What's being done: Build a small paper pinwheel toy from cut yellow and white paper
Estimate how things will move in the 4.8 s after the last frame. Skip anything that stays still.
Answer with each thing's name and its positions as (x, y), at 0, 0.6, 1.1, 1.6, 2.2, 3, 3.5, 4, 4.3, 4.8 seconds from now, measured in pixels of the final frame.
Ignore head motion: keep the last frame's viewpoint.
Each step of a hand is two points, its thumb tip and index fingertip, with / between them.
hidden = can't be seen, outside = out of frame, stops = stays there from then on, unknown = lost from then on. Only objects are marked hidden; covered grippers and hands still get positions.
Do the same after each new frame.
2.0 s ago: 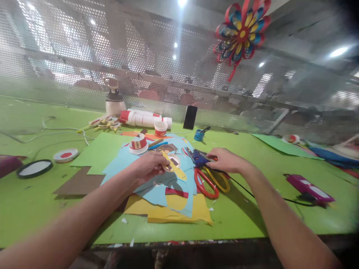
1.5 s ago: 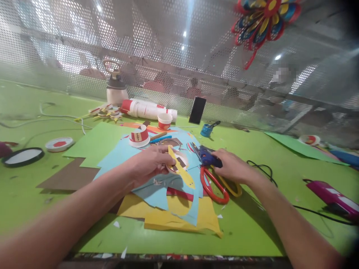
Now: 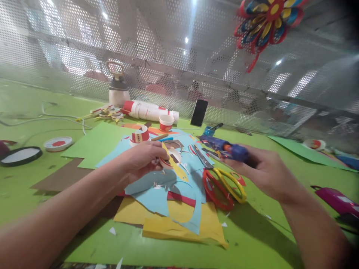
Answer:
blue hot glue gun: (225, 149) (226, 153) (225, 150) (230, 145) (235, 154) (213, 165) (213, 163) (214, 163) (213, 163) (210, 165)
yellow and white paper pinwheel: (173, 161) (184, 165) (188, 166) (184, 178) (179, 168) (176, 170) (176, 168) stops
left hand: (171, 159)/(166, 155) (183, 163)/(189, 151) (186, 164)/(192, 161) (186, 175)/(191, 177) (180, 165)/(184, 147) (176, 167)/(180, 153) (178, 167)/(184, 162) (177, 165)/(183, 160) stops
right hand: (225, 160)/(221, 154) (226, 164)/(216, 163) (226, 160)/(215, 157) (230, 151)/(221, 152) (239, 166)/(224, 163) (217, 178)/(214, 180) (218, 177)/(215, 179) (218, 176)/(217, 179) (217, 177)/(215, 180) (215, 178)/(214, 180)

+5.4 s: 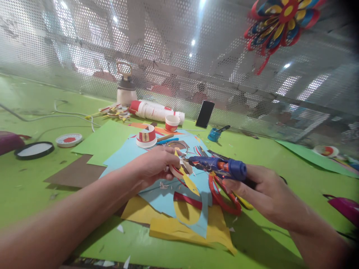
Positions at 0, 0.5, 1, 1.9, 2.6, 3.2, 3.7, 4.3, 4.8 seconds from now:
blue hot glue gun: (220, 167) (223, 167) (221, 166) (216, 158) (207, 157) stops
yellow and white paper pinwheel: (182, 168) (182, 169) (181, 167) (184, 164) (187, 174) (185, 181) (187, 179) (188, 180) (187, 176)
left hand: (184, 167)/(190, 161) (183, 167)/(188, 162) (183, 167)/(189, 158) (183, 162)/(189, 153) (190, 173)/(195, 163) (191, 174)/(187, 177) (189, 169)/(188, 175) (189, 182)/(192, 179) (188, 176)/(191, 176)
right hand: (225, 183)/(221, 183) (227, 182)/(222, 183) (225, 180)/(221, 181) (215, 164)/(213, 155) (205, 175)/(201, 176) (190, 178)/(191, 184) (193, 174)/(193, 180) (194, 173)/(193, 180) (198, 167)/(195, 173)

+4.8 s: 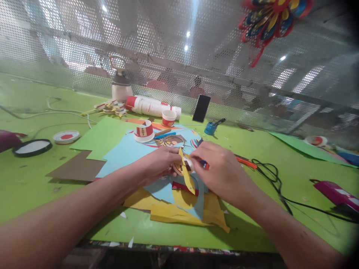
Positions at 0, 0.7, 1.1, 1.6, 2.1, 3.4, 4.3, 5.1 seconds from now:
yellow and white paper pinwheel: (184, 166) (182, 164) (183, 164) (183, 164) (183, 165) (185, 170) (185, 171) (186, 173)
left hand: (185, 165)/(187, 166) (186, 163)/(189, 165) (183, 162)/(188, 161) (186, 159)/(192, 157) (187, 159)/(194, 154) (187, 167)/(188, 164) (188, 167)/(192, 162) (191, 170)/(195, 159)
right hand: (194, 157)/(192, 162) (195, 159)/(189, 162) (197, 159)/(188, 163) (199, 159)/(191, 160) (196, 156)/(190, 155) (191, 160)/(186, 158) (195, 158)/(194, 158) (191, 165)/(195, 171)

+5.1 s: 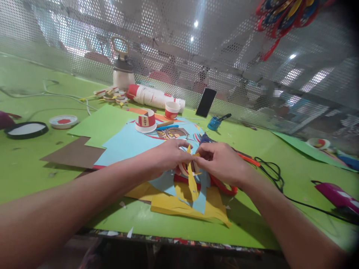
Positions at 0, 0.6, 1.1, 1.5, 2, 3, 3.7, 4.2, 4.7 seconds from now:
yellow and white paper pinwheel: (190, 166) (188, 165) (188, 162) (186, 157) (186, 160) (186, 147) (189, 143) (188, 141) (185, 145)
left hand: (195, 163)/(199, 152) (194, 161)/(198, 155) (190, 161)/(192, 155) (190, 153)/(196, 146) (193, 157)/(196, 146) (189, 146)/(196, 139) (192, 138)/(195, 121) (192, 139)/(198, 126) (189, 143)/(192, 124)
right hand: (195, 158)/(198, 164) (197, 157)/(196, 162) (204, 147)/(200, 149) (202, 142)/(197, 145) (197, 151)/(192, 145) (209, 147)/(191, 138) (203, 146)/(194, 129) (206, 144)/(201, 128) (216, 133)/(207, 141)

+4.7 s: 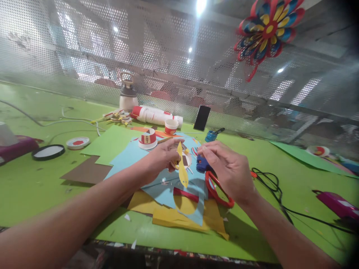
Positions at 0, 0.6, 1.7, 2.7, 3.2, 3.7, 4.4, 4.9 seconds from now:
yellow and white paper pinwheel: (182, 161) (180, 159) (180, 158) (181, 169) (184, 156) (184, 156) (180, 153) (180, 156)
left hand: (185, 159)/(188, 142) (184, 156)/(187, 141) (182, 155)/(188, 139) (189, 164)/(193, 148) (189, 160)/(192, 151) (185, 162)/(193, 153) (181, 157)/(187, 149) (180, 160)/(186, 152)
right hand: (205, 151)/(199, 157) (198, 162)/(184, 163) (208, 151)/(200, 146) (189, 164)/(190, 148) (192, 156)/(196, 145) (208, 142)/(205, 149) (211, 163)/(215, 165) (215, 169)/(210, 163)

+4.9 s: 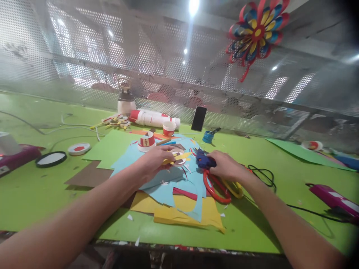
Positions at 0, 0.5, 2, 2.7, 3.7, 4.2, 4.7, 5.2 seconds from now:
blue hot glue gun: (205, 160) (216, 148) (201, 158) (202, 157) (204, 155) (208, 152) (205, 162) (200, 165)
yellow and white paper pinwheel: (177, 157) (176, 158) (176, 161) (176, 161) (177, 160) (176, 159) (174, 156) (180, 165)
left hand: (178, 160)/(183, 153) (176, 160)/(179, 156) (175, 162)/(178, 158) (175, 162)/(179, 158) (176, 162)/(179, 158) (174, 160)/(176, 156) (175, 160)/(178, 154) (181, 167)/(187, 160)
right hand: (212, 168)/(207, 162) (214, 157)/(212, 161) (203, 167)/(201, 168) (203, 165)/(205, 171) (204, 164)/(206, 170) (206, 160)/(207, 164) (208, 169)/(205, 162) (192, 160)/(190, 163)

